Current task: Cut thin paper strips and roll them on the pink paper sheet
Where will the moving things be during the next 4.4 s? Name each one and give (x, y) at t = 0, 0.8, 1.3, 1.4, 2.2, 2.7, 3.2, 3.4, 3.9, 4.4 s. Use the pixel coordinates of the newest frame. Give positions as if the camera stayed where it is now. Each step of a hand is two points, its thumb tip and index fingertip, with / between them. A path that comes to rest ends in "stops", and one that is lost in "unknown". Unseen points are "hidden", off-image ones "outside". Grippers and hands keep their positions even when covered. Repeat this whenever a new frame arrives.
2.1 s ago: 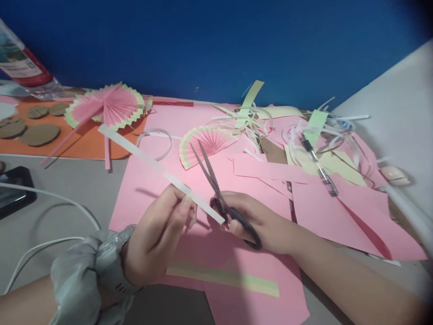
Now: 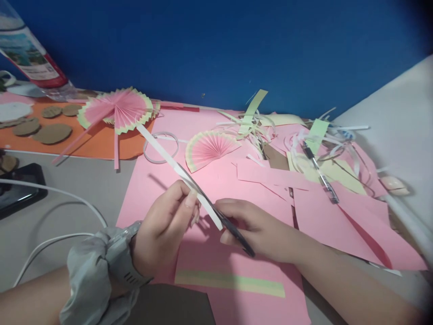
black-handled scissors: (216, 213) (216, 207) (217, 212) (216, 212) (216, 201) (247, 190) (247, 185) (237, 199) (236, 192) (236, 207)
thin pale yellow paper strip: (180, 172) (181, 174) (181, 172) (180, 173) (178, 175) (174, 172) (177, 171) (192, 169) (189, 174) (181, 179)
left hand: (195, 191)/(195, 210) (193, 192)/(195, 211) (194, 192)/(194, 211) (194, 191)/(194, 211) (191, 189)/(192, 207) (192, 187)/(194, 204) (196, 190)/(195, 205) (214, 210)/(212, 216) (217, 209)/(217, 216) (215, 205)/(216, 219)
right hand: (210, 237)/(231, 233) (212, 241)/(228, 236) (212, 239)/(228, 236) (213, 237)/(227, 236) (217, 227)/(228, 232) (220, 229)/(215, 211) (220, 217)/(222, 214) (216, 233)/(223, 226) (217, 229)/(219, 224) (211, 237)/(228, 228)

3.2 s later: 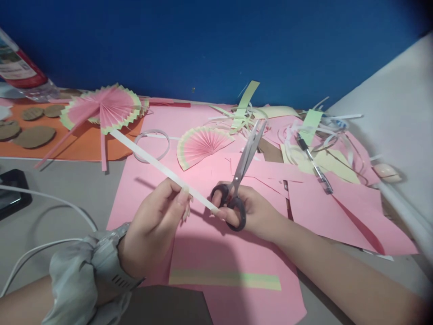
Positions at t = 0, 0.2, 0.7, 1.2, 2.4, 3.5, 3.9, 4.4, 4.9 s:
black-handled scissors: (236, 182) (227, 197) (225, 189) (227, 205) (251, 201) (220, 196) (257, 152) (283, 160) (286, 157)
thin pale yellow paper strip: (165, 171) (181, 168) (178, 174) (170, 179) (191, 200) (156, 185) (159, 184) (162, 185) (152, 184)
pink sheet with green and yellow border: (226, 241) (226, 241) (226, 241) (226, 241) (226, 241) (226, 241) (226, 241) (226, 241) (233, 211)
left hand: (185, 190)/(186, 205) (205, 209)/(203, 215) (209, 207)/(208, 214) (206, 204)/(207, 218) (177, 180)/(172, 192) (174, 180)/(168, 219) (176, 181)/(170, 216) (179, 183)/(175, 220) (171, 179)/(173, 214)
right hand: (211, 216)/(214, 212) (208, 232)/(216, 224) (207, 229)/(211, 223) (203, 237)/(221, 226) (232, 247)/(246, 233) (220, 224)/(218, 229) (265, 163)/(271, 164) (291, 167)/(296, 168) (218, 211)/(212, 176)

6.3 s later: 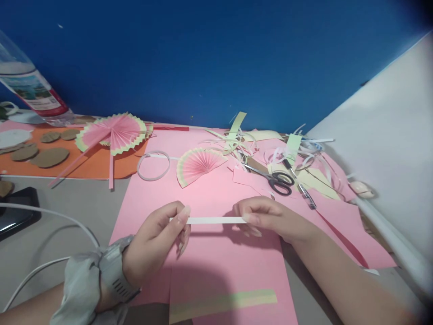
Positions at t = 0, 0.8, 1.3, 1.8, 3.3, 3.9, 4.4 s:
thin pale yellow paper strip: (207, 220) (205, 230) (203, 222) (227, 225) (220, 207) stops
left hand: (189, 208)/(183, 236) (203, 225)/(189, 242) (200, 218)/(195, 241) (202, 227)/(205, 247) (203, 232)/(202, 244) stops
right hand: (242, 216)/(258, 230) (208, 226)/(203, 225) (212, 223)/(211, 219) (211, 233)/(214, 245) (215, 236)/(222, 246) stops

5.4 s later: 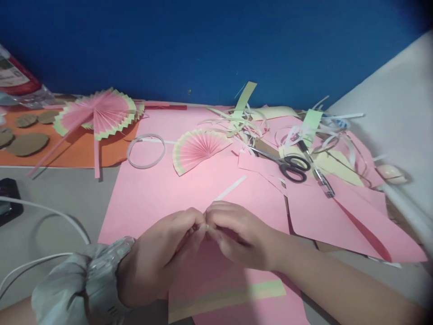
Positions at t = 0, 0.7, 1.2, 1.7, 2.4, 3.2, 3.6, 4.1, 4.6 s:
thin pale yellow paper strip: (223, 196) (224, 194) (193, 230) (196, 233) (230, 273) (251, 228) (230, 241) (217, 253) (234, 252)
left hand: (203, 226)/(201, 241) (206, 228)/(204, 243) (164, 268)/(174, 274) (158, 272)/(183, 277) (198, 298)/(219, 307) (209, 241)/(207, 264) (209, 233)/(202, 247) (203, 230)/(208, 218) (205, 222)/(211, 221)
right hand: (213, 231)/(228, 239) (212, 230)/(223, 238) (236, 187)/(244, 200) (358, 115)/(350, 124) (230, 249)/(254, 271) (228, 247)/(210, 244) (224, 256)/(216, 232) (221, 239)/(231, 263) unknown

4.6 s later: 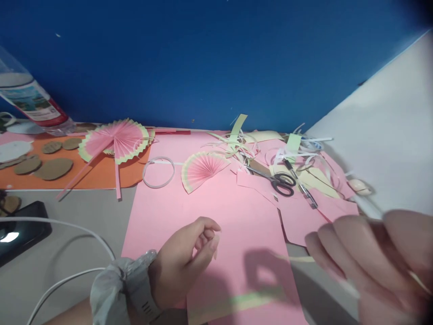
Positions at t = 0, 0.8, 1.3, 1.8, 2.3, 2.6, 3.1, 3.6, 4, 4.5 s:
thin pale yellow paper strip: (244, 257) (268, 253) (210, 225) (215, 223) (217, 226) stops
pink sheet with green and yellow border: (233, 256) (238, 264) (242, 274) (248, 272) stops
left hand: (217, 235)/(221, 234) (236, 323)/(244, 272) (227, 317)/(231, 252) (197, 296)/(194, 231) (202, 306)/(205, 237) (206, 307)/(207, 239) (206, 303)/(206, 240) (205, 303)/(205, 240) (205, 299)/(204, 237) (206, 299)/(203, 238)

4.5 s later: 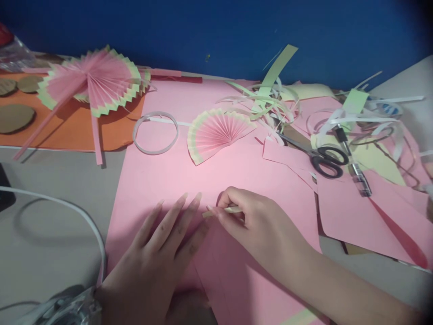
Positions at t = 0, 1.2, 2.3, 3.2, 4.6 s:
left hand: (211, 292)/(211, 222) (204, 286)/(200, 213) (208, 291)/(210, 220) (207, 284)/(208, 219) (207, 282)/(209, 220)

